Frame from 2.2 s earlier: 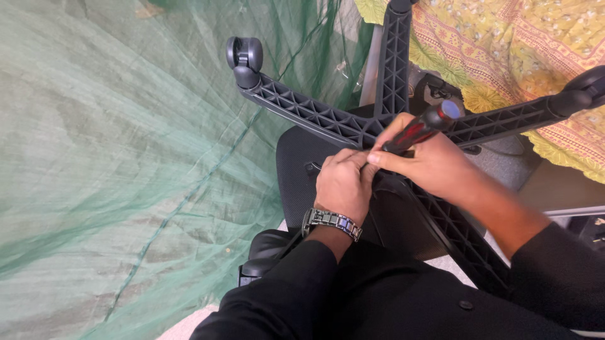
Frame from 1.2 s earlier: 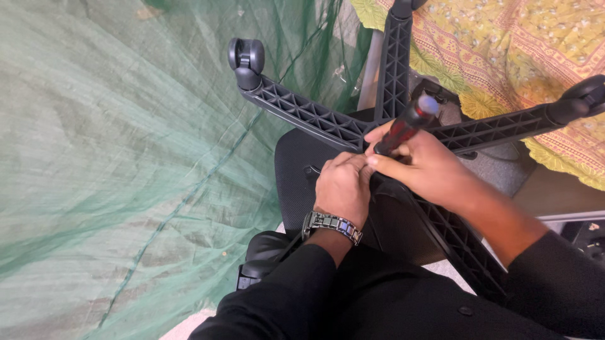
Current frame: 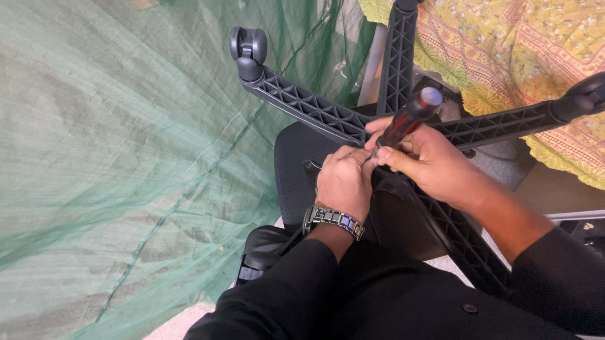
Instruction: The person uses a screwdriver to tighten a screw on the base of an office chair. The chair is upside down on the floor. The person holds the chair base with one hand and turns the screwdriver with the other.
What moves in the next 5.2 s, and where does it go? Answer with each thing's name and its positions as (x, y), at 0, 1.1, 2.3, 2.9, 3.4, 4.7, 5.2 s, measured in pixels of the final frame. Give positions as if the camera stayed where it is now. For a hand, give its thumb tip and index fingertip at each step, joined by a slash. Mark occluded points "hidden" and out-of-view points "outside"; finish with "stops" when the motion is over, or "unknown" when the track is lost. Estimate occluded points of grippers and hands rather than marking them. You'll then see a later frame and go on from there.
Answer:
right hand: (380, 154)/(371, 136) (371, 153)/(377, 146) (374, 151)/(374, 149) (382, 156)/(372, 140) (383, 154)/(373, 139) (383, 152)/(373, 137) (381, 148)/(376, 133)

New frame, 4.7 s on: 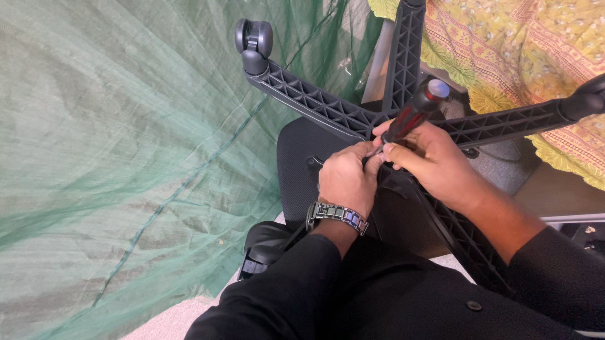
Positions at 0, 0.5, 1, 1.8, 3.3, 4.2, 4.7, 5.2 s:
red and black screwdriver: (410, 115) (411, 115) (415, 120) (416, 118) (411, 118) (421, 126) (411, 118) (414, 120)

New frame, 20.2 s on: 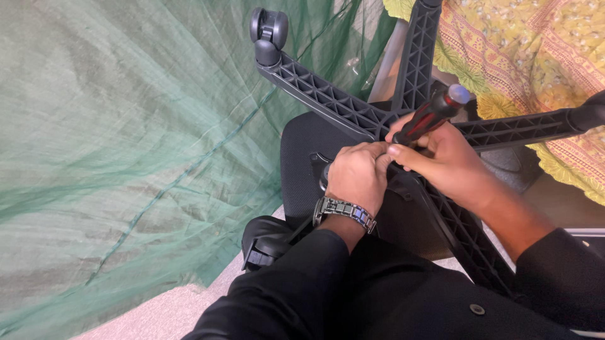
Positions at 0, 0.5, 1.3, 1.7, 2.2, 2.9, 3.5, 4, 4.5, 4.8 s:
red and black screwdriver: (425, 118) (428, 115) (430, 113) (434, 118) (433, 119) (437, 116) (438, 114) (443, 119) (433, 113) (436, 115)
right hand: (394, 154)/(391, 136) (398, 147)/(391, 131) (392, 148)/(391, 142) (395, 148)/(400, 133) (401, 149)/(391, 137) (406, 146)/(400, 129) (398, 144)/(397, 137) (398, 148)/(402, 133) (407, 146)/(396, 130) (405, 149)/(398, 129)

